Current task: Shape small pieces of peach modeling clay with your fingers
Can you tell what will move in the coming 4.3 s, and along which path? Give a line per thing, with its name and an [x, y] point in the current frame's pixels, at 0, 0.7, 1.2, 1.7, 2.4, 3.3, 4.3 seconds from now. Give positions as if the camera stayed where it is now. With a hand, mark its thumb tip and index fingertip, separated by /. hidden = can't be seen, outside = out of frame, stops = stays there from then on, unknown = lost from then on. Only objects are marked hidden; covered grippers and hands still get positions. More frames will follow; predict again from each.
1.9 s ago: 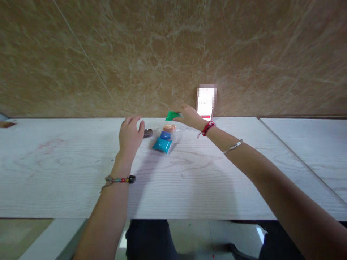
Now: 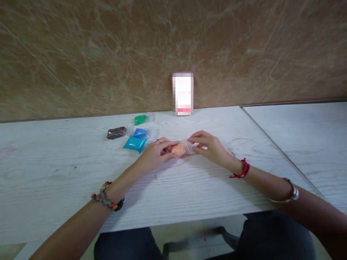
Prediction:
bag of peach clay: [179, 149] [180, 146] [182, 145] [180, 141] [177, 142] [180, 142] [182, 146]
right hand: [191, 148]/[186, 143] [185, 150]/[185, 147] [183, 153]/[189, 153] [183, 153]/[184, 150] [187, 153]/[188, 156] [188, 148]/[194, 155] [190, 148]/[189, 147]

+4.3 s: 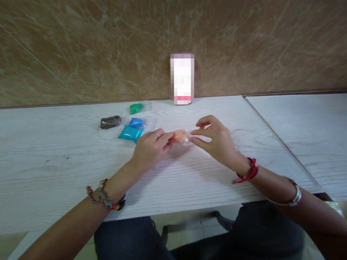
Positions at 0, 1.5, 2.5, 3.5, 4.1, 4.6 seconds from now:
left hand: [170, 140]/[172, 135] [180, 140]/[181, 141] [177, 140]/[174, 146] [179, 138]/[176, 133] [182, 140]/[178, 140] [180, 138]/[177, 137]
right hand: [189, 138]/[188, 137] [183, 147]/[179, 140] [181, 143]/[179, 141] [183, 144]/[182, 140] [182, 146]/[182, 141] [184, 142]/[186, 139]

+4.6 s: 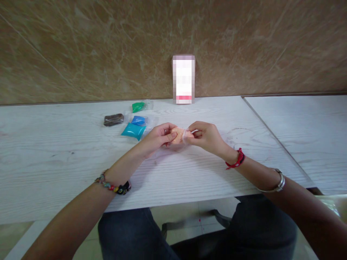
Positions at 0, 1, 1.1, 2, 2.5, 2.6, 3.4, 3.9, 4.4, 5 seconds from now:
bag of peach clay: [179, 136] [176, 137] [175, 136] [168, 129] [164, 127] stops
small piece of peach clay: hidden [190, 135] [190, 134] [193, 134] [183, 140] [183, 140] [184, 135] [186, 138] [187, 138] [187, 143]
left hand: [181, 135]/[178, 134] [176, 136]/[175, 134] [175, 135]/[174, 133] [172, 131]/[174, 122] [184, 140]/[184, 140] [184, 141]/[183, 142] [186, 136]/[187, 138] [185, 135]/[186, 143] [182, 141]/[188, 135] [188, 144]/[187, 143]
right hand: [185, 139]/[187, 136] [187, 139]/[189, 137] [187, 139]/[190, 136] [193, 139]/[194, 129] [184, 142]/[181, 141] [184, 142]/[181, 141] [184, 139]/[182, 137] [186, 141]/[181, 137] [185, 145]/[185, 144] [184, 148]/[185, 146]

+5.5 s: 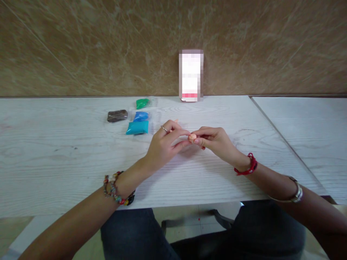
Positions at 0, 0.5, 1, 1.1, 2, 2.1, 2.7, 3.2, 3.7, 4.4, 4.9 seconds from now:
small piece of peach clay: [192, 137] [192, 139] [192, 140] [191, 139] [190, 133] [190, 133] [192, 135] [191, 134] [191, 134] [195, 134] [202, 129]
left hand: [192, 141]/[190, 134] [192, 144]/[191, 136] [189, 141]/[188, 140] [185, 139]/[186, 139] [183, 136]/[183, 135] [183, 136]/[183, 134] [189, 138]/[189, 138] [190, 138]/[188, 139] [188, 137]/[187, 138] [186, 135]/[184, 136] [179, 138]/[180, 132]
right hand: [191, 142]/[189, 138] [189, 142]/[189, 144] [191, 143]/[193, 145] [193, 142]/[194, 145] [197, 128]/[194, 131] [196, 131]/[194, 132] [193, 136]/[189, 134] [192, 136]/[190, 131] [192, 136]/[188, 131] [200, 134]/[196, 138] [202, 124]/[199, 126]

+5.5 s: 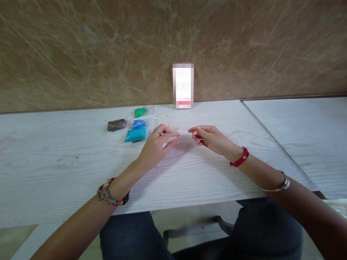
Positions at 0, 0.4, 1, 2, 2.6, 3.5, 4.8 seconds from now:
small piece of peach clay: [194, 134] [187, 144] [186, 142] [192, 137] [191, 144] [187, 144] [194, 142]
left hand: [177, 140]/[180, 136] [185, 146]/[186, 139] [184, 144]/[184, 141] [178, 138]/[180, 138] [179, 142]/[182, 143] [177, 141]/[179, 143] [176, 141]/[178, 142]
right hand: [194, 128]/[190, 132] [185, 142]/[187, 143] [183, 145]/[185, 144] [191, 139]/[190, 135] [193, 144]/[188, 145] [190, 145]/[188, 147] [194, 145]/[190, 145]

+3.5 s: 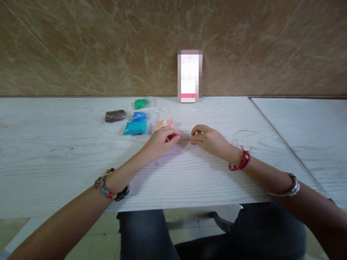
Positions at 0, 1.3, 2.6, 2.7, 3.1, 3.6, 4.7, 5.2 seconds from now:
small piece of peach clay: [190, 140] [198, 139] [193, 140] [195, 145] [189, 142] [194, 145] [197, 141] [195, 136]

